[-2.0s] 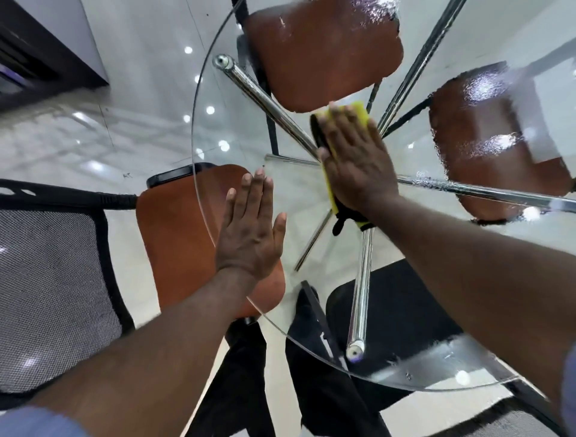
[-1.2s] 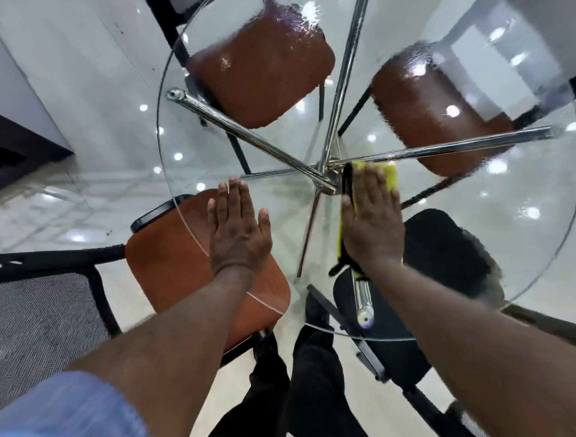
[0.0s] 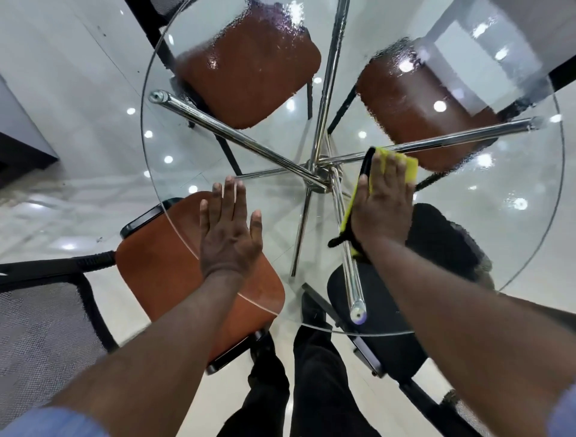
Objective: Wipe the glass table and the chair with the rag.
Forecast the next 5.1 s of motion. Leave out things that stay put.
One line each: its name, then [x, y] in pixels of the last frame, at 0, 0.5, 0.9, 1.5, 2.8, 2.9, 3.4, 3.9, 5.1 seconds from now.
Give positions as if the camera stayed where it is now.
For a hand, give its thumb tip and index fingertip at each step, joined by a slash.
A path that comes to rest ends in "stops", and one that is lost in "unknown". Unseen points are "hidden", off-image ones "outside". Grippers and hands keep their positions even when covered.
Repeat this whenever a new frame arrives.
yellow rag with black trim: [378, 200] [381, 166] [335, 175] [356, 199] [361, 196] [397, 225] [394, 261] [355, 256] [454, 260]
left hand: [252, 212]/[234, 182] [265, 221]/[254, 189] [265, 221]/[254, 191] [281, 226]/[254, 191] [280, 226]/[256, 191] [279, 226]/[255, 192] [277, 227]/[256, 192] [269, 223]/[257, 193] [343, 245]/[337, 199]
right hand: [359, 181]/[374, 156] [363, 144]/[376, 118] [315, 168]/[307, 139] [339, 196]/[328, 167] [355, 188]/[363, 157] [380, 207]/[403, 182] [379, 247]/[400, 219] [339, 242]/[347, 209] [443, 235]/[476, 217]

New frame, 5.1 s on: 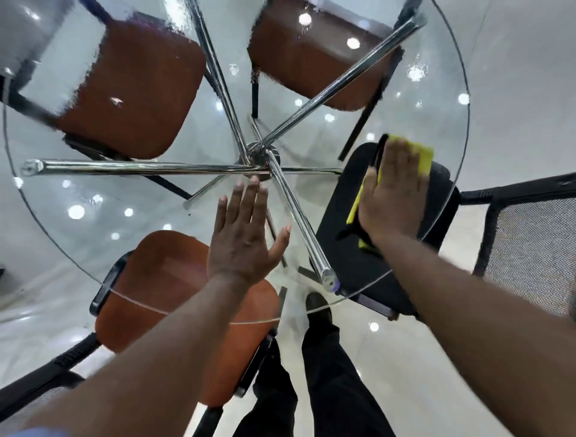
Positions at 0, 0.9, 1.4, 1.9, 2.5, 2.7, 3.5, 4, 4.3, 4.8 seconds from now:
yellow rag with black trim: [392, 189] [347, 161] [360, 191] [371, 232] [401, 203] [434, 176] [356, 211] [362, 189] [347, 130] [322, 142]
right hand: [372, 171]/[393, 139] [329, 157]/[315, 127] [338, 195]/[325, 163] [351, 221]/[353, 183] [383, 186]/[391, 150] [419, 162]/[443, 135] [341, 209]/[338, 172] [338, 175]/[352, 139] [338, 123]/[333, 91] [305, 141]/[291, 112]

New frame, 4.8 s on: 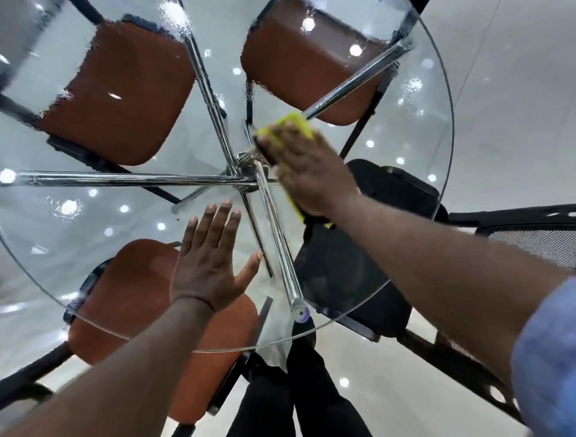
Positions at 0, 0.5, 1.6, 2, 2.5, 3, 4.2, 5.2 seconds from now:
yellow rag with black trim: [299, 167] [323, 227] [312, 270] [231, 258] [197, 235] [145, 238] [390, 198] [384, 273]
left hand: [253, 253]/[231, 210] [254, 253]/[231, 210] [246, 263]/[228, 220] [145, 360]/[117, 321] [129, 369]/[104, 326] [80, 367]/[78, 359] [314, 270]/[303, 223] [318, 272]/[307, 223]
right hand: [280, 165]/[268, 134] [299, 227]/[285, 195] [292, 275]/[278, 238] [203, 253]/[203, 213] [157, 233]/[153, 194] [111, 243]/[91, 206] [369, 189]/[380, 153] [390, 252]/[432, 242]

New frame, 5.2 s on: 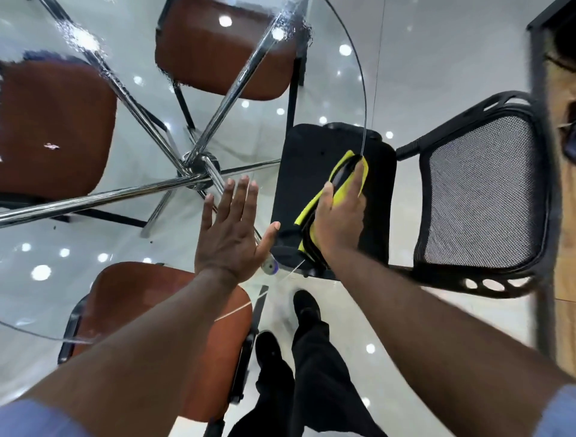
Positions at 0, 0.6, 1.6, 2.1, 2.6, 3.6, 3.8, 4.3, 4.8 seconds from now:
yellow rag with black trim: [331, 205] [325, 213] [199, 313] [290, 376] hidden outside outside outside outside
left hand: [271, 223]/[248, 183] [272, 223]/[248, 183] [97, 337]/[107, 302] [185, 364]/[185, 316] unknown
right hand: [329, 185]/[363, 163] [329, 197]/[365, 178] [204, 303]/[255, 300] [291, 354]/[334, 289] unknown

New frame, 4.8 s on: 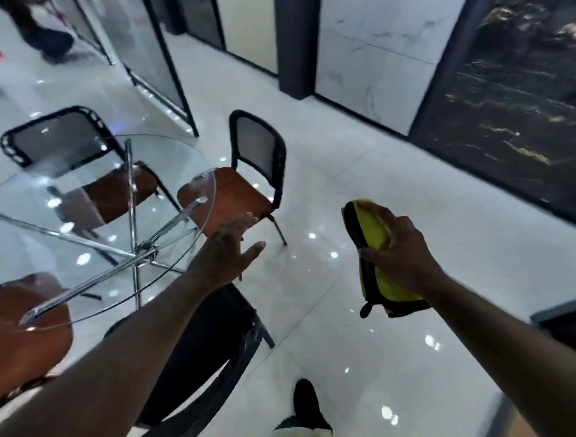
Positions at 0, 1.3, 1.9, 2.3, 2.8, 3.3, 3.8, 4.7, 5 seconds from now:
yellow rag with black trim: [380, 259] [195, 194] [167, 233] [158, 244] [161, 249] [185, 233] [189, 219] [143, 224] [177, 212]
left hand: [261, 247]/[254, 223] [170, 262]/[143, 269] [183, 279]/[145, 275] [183, 283]/[145, 275] [173, 285]/[148, 279] [165, 291]/[147, 278] [152, 265]/[131, 273] [135, 248]/[114, 256] [135, 249]/[113, 257]
right hand: [364, 250]/[365, 201] [191, 205]/[156, 196] [166, 242]/[144, 242] [163, 247]/[143, 254] [162, 252]/[141, 261] [192, 239]/[175, 252] [195, 225]/[175, 232] [143, 228]/[121, 228] [177, 217]/[158, 221]

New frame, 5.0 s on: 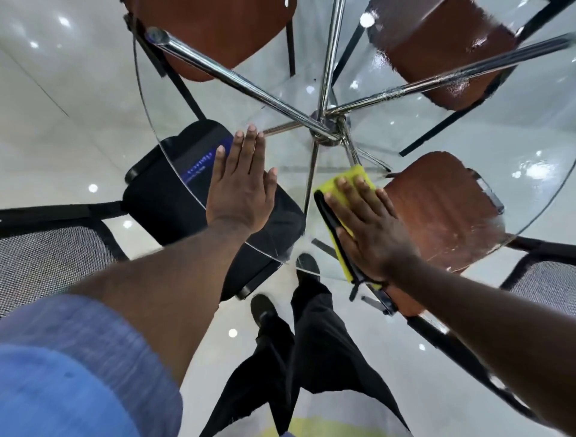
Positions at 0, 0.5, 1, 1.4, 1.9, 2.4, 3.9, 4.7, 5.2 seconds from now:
yellow rag with black trim: [353, 225] [383, 206] [373, 164] [331, 101] [368, 136] [382, 136] [381, 229] [424, 214] [350, 233]
left hand: [269, 168]/[253, 133] [268, 169]/[253, 133] [270, 168]/[254, 133] [268, 170]/[254, 135] [268, 169]/[254, 135] [269, 168]/[253, 134] [276, 171]/[255, 134] [294, 186]/[258, 134] [294, 186]/[259, 135]
right hand: [342, 225]/[333, 191] [358, 197]/[368, 161] [357, 155]/[365, 119] [313, 104]/[306, 68] [349, 124]/[348, 87] [374, 143]/[362, 102] [361, 227]/[373, 184] [405, 203]/[435, 178] [331, 233]/[341, 197]

